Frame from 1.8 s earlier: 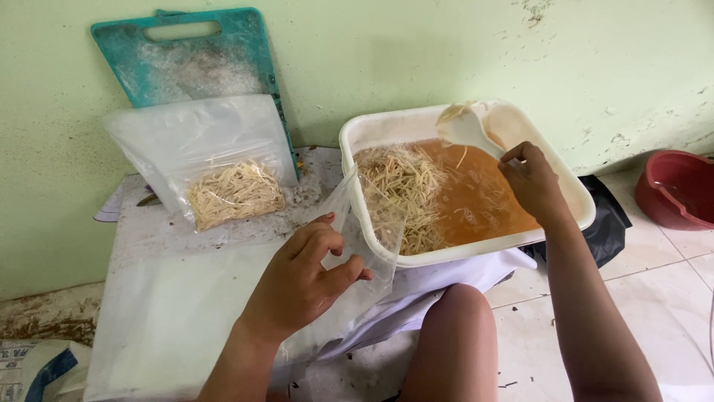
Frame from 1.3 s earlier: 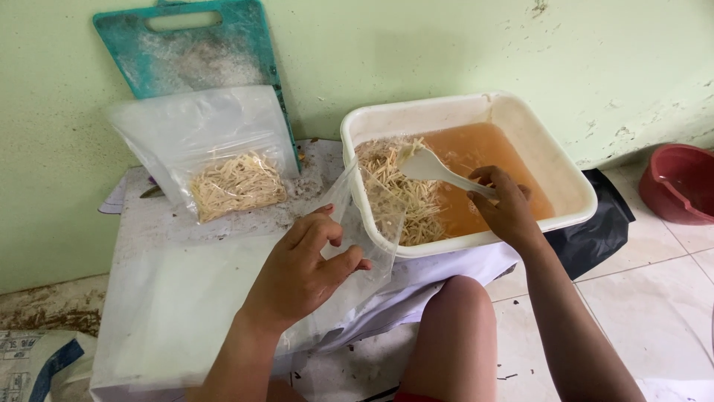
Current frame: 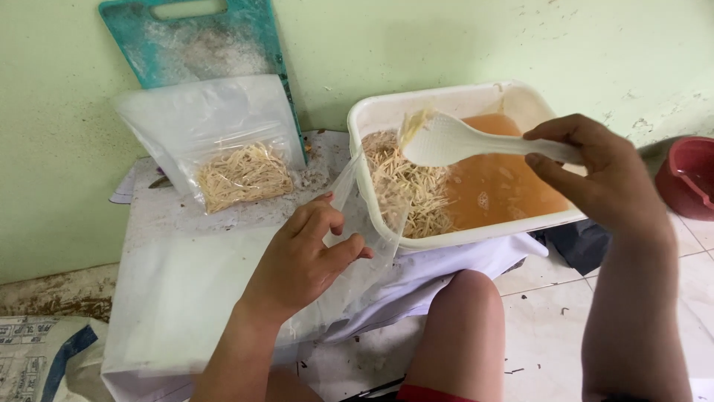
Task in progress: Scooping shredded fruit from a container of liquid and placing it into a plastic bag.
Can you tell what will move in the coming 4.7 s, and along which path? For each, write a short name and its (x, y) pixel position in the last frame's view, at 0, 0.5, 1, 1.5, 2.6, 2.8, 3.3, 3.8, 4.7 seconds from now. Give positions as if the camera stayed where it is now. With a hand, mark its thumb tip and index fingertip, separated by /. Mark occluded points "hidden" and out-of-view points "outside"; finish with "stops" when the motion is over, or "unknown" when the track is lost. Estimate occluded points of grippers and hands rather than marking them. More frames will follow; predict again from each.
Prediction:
white plastic rice spoon: (474, 142) (403, 187) (339, 237) (338, 236) (381, 211) (460, 168) (500, 179) (533, 150) (509, 118)
clear plastic zip bag: (361, 237) (351, 258) (339, 270) (336, 272) (346, 271) (351, 267) (350, 246) (360, 242) (370, 237)
left hand: (368, 246)/(355, 242) (364, 251)/(350, 246) (350, 257)/(339, 257) (348, 261)/(336, 259) (347, 262)/(344, 261) (349, 263)/(347, 261) (340, 263)/(331, 251) (328, 244)/(344, 233) (345, 247)/(357, 239)
right hand: (531, 168)/(536, 141) (453, 176)/(442, 160) (354, 230)/(360, 238) (353, 232)/(370, 240) (428, 197)/(418, 198) (564, 141)/(541, 147) (550, 166)/(545, 166) (588, 144)/(579, 142) (540, 129)/(536, 127)

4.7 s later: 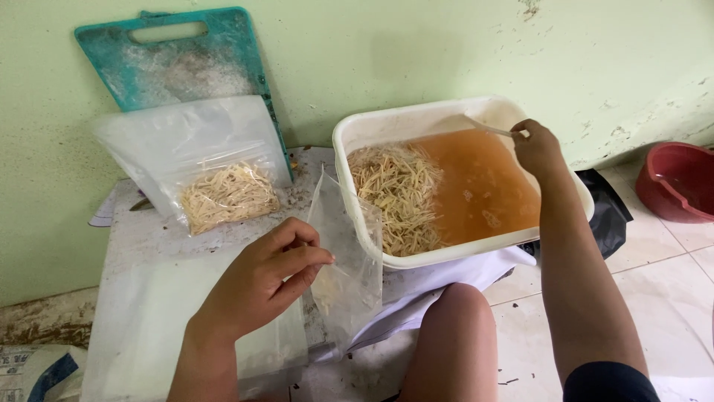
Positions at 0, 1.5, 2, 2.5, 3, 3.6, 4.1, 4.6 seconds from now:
white plastic rice spoon: (486, 127) (539, 197) (540, 207) (485, 169) (481, 141) (459, 128) (416, 170) (415, 169)
clear plastic zip bag: (344, 259) (349, 262) (350, 265) (345, 270) (339, 270) (336, 267) (334, 271) (313, 260)
left hand: (318, 270)/(330, 262) (319, 273)/(337, 262) (321, 275)/(339, 265) (315, 287)/(331, 275) (308, 291)/(325, 280) (306, 289)/(322, 278) (303, 291)/(318, 281) (285, 269)/(296, 260)
right hand: (517, 137)/(514, 136) (581, 166)/(579, 171) (564, 183)/(557, 186) (510, 175)/(501, 165) (509, 152)/(507, 147) (479, 155)/(475, 145) (441, 189)/(433, 184) (439, 189)/(439, 179)

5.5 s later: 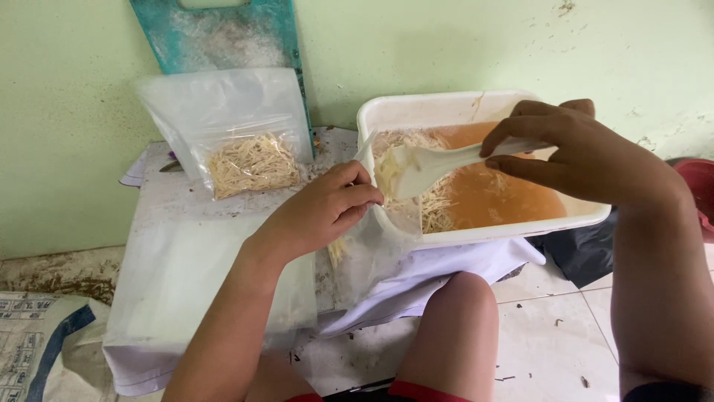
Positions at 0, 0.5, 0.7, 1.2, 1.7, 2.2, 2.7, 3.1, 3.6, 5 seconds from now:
white plastic rice spoon: (440, 163) (373, 209) (366, 218) (367, 220) (370, 211) (547, 93) (503, 205) (512, 124) (503, 110) (587, 200)
clear plastic zip bag: (375, 229) (362, 232) (360, 235) (359, 233) (358, 232) (366, 225) (375, 225) (378, 223) (377, 219) (378, 217)
left hand: (364, 212)/(380, 206) (359, 205)/(364, 208) (356, 206)/(361, 209) (352, 207)/(362, 208) (350, 207)/(364, 207) (353, 212)/(368, 205) (359, 211)/(373, 205) (360, 213)/(374, 207) (356, 215)/(369, 207) (359, 220)/(372, 211)
right hand: (495, 173)/(492, 166) (390, 204)/(384, 210) (376, 217)/(376, 218) (370, 200)/(380, 206) (394, 195)/(388, 201) (635, 101)/(621, 96) (544, 191)/(536, 192) (547, 125)/(544, 126) (535, 120)/(531, 121) (626, 172)/(618, 181)

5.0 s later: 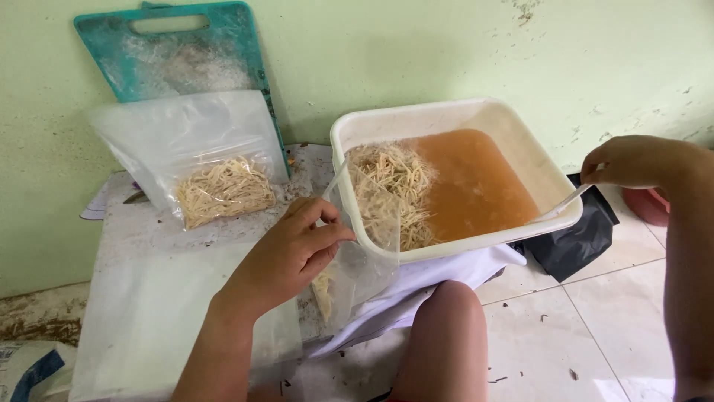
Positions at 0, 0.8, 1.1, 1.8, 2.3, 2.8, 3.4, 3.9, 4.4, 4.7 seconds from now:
white plastic rice spoon: (561, 203) (528, 200) (496, 175) (485, 137) (460, 131) (422, 163) (415, 179) (461, 152) (367, 224) (357, 235)
clear plastic zip bag: (357, 246) (357, 248) (360, 244) (360, 247) (358, 250) (360, 248) (356, 247) (358, 249) (352, 256) (346, 270)
right hand: (595, 175)/(589, 183) (552, 182)/(547, 184) (519, 179)/(513, 172) (506, 155)/(506, 152) (481, 161)/(482, 154) (452, 189)/(451, 186) (450, 198)/(449, 195) (546, 171)/(536, 157) (396, 219)/(391, 217) (369, 237)/(374, 244)

